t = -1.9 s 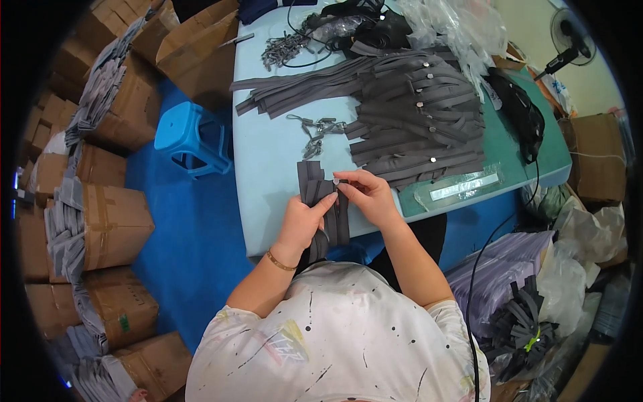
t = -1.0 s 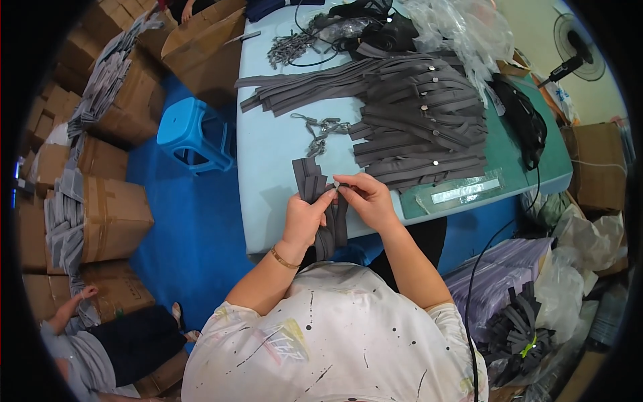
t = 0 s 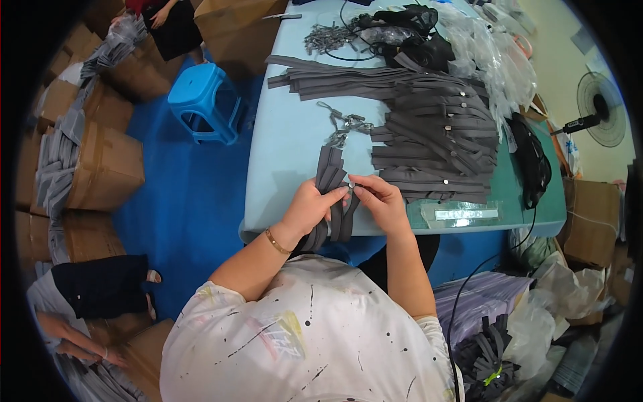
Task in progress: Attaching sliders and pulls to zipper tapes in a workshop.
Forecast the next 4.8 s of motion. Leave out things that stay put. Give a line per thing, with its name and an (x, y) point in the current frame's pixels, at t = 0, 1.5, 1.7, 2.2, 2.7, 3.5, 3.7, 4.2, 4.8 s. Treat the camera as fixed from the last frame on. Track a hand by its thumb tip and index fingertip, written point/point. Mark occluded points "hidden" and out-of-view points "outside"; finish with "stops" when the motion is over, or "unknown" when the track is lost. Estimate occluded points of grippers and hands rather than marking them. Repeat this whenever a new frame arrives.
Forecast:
bunch of grey zipper tapes: (325, 186) (323, 197) (325, 196) (324, 192) (331, 226) (308, 193) (309, 193) (313, 191) (306, 188)
grey zipper tape: (347, 214) (336, 221) (336, 222) (333, 220) (340, 230) (315, 216) (315, 215) (320, 215) (320, 208)
metal zipper slider with pull: (352, 185) (341, 191) (343, 188) (345, 186) (339, 181) (330, 173) (330, 172) (337, 175) (333, 169)
left hand: (345, 188)/(347, 189) (340, 199)/(339, 202) (341, 199)/(340, 200) (339, 196)/(332, 187) (342, 208)/(340, 197) (324, 185)/(322, 181) (324, 182)/(322, 178) (330, 178)/(329, 171) (323, 168)/(324, 162)
right hand: (357, 191)/(352, 178) (346, 196)/(345, 189) (348, 197)/(347, 188) (347, 197)/(348, 191) (355, 200)/(355, 194) (338, 181)/(336, 170) (340, 180)/(337, 170) (343, 178)/(336, 168) (329, 181)/(335, 160)

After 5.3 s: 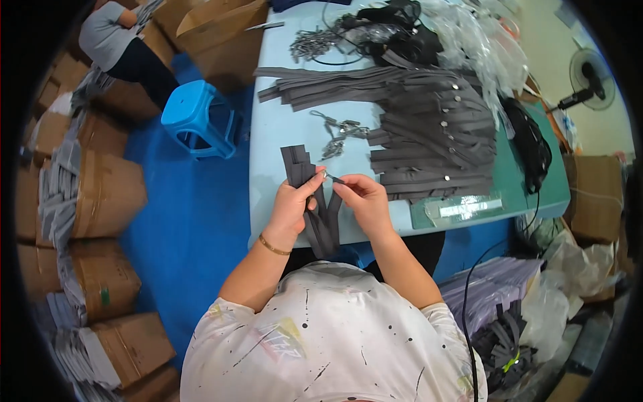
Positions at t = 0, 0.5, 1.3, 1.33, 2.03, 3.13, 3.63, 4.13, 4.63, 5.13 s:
bunch of grey zipper tapes: (309, 199) (317, 202) (322, 202) (323, 202) (322, 203) (323, 213) (323, 214) (329, 226) stops
grey zipper tape: (333, 216) (337, 222) (339, 223) (340, 223) (342, 224) (339, 233) (339, 236) stops
metal zipper slider with pull: (330, 177) (336, 186) (346, 186) (346, 186) (343, 189) (341, 198) (342, 197) hidden hidden hidden
left hand: (320, 175)/(322, 170) (330, 185)/(330, 179) (340, 197)/(337, 194) (341, 198)/(338, 196) (341, 197)/(339, 200) (338, 206)/(340, 206) (340, 207)/(339, 210) (338, 216)/(340, 210) (343, 215)/(344, 208) (342, 218)/(344, 213)
right hand: (338, 186)/(339, 182) (339, 194)/(340, 193) (347, 194)/(345, 179) (346, 194)/(345, 178) (351, 197)/(346, 183) (346, 206)/(347, 201) (345, 207)/(347, 203) (354, 216)/(354, 211) stops

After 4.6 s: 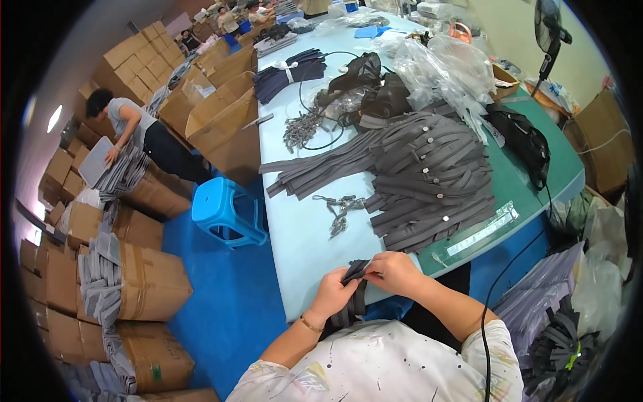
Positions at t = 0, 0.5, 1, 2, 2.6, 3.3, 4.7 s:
bunch of grey zipper tapes: (350, 289) (348, 292) (341, 278) (340, 288) (338, 285) (340, 289) (368, 237)
grey zipper tape: (360, 298) (358, 301) (356, 292) (354, 301) (354, 301) (352, 302) (406, 193)
left hand: (359, 280)/(360, 274) (359, 283)/(361, 277) (354, 272)/(357, 274) (351, 279)/(352, 279) (350, 279)/(351, 279) (355, 284)/(352, 279) (395, 200)/(383, 185)
right hand: (368, 277)/(368, 273) (368, 277)/(367, 271) (360, 272)/(358, 265) (357, 277)/(360, 272) (356, 277)/(358, 271) (356, 280)/(354, 277) (426, 163)/(426, 167)

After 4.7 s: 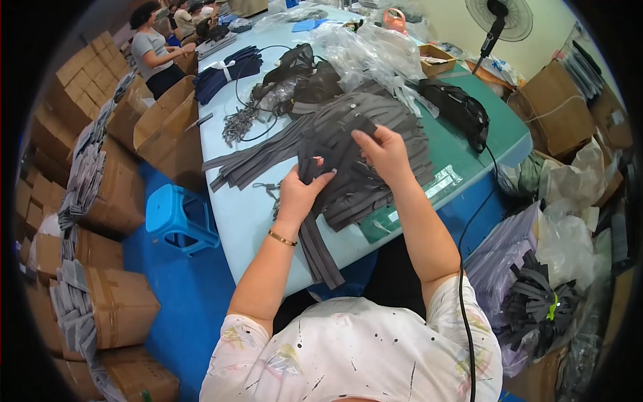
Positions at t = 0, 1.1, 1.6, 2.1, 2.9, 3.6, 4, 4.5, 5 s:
bunch of grey zipper tapes: (309, 213) (306, 247) (282, 266) (285, 288) (276, 263) (282, 260) (282, 263) (284, 263) (283, 258)
grey zipper tape: (340, 166) (356, 169) stops
metal zipper slider with pull: hidden hidden hidden hidden (285, 221) (286, 231) (288, 234) (290, 234) (293, 231)
left hand: (330, 174)/(318, 163) (316, 232)/(320, 235) (288, 251)/(288, 249) (284, 267)/(277, 264) (271, 230)/(275, 233) (285, 236)/(285, 232) stops
right hand: (355, 135)/(356, 139) (316, 226)/(316, 214) (303, 247)/(301, 243) (290, 256)/(288, 261) (293, 219)/(293, 212) (297, 233)/(287, 228) (300, 231)/(293, 227) stops

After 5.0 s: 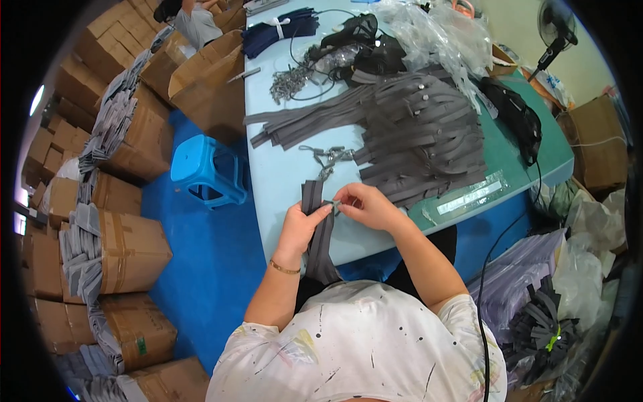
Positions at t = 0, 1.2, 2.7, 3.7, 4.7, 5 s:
bunch of grey zipper tapes: (318, 231) (321, 217) (322, 216) (324, 210) (321, 215) (321, 214)
metal zipper slider with pull: (335, 205) (341, 167) (338, 164) (324, 160) (335, 164) (336, 166)
left hand: (329, 208)/(328, 205) (340, 176)/(337, 171) (334, 171)/(331, 161) (322, 163)/(322, 154) (325, 173)/(328, 164) (325, 173)/(327, 165)
right hand: (341, 208)/(338, 201) (349, 168)/(346, 163) (346, 171)/(342, 158) (329, 165)/(329, 158) (334, 172)/(343, 162) (335, 172)/(343, 163)

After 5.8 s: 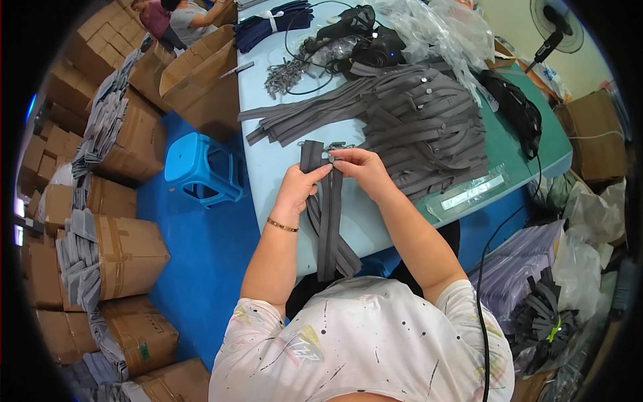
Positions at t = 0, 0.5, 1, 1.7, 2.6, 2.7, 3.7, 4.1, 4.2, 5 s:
left hand: (328, 166)/(324, 167) (328, 167)/(324, 165) (331, 168)/(328, 172) (331, 168)/(330, 172) (335, 170)/(336, 173) (334, 170)/(335, 175) (334, 168)/(337, 170) (328, 168)/(331, 171) stops

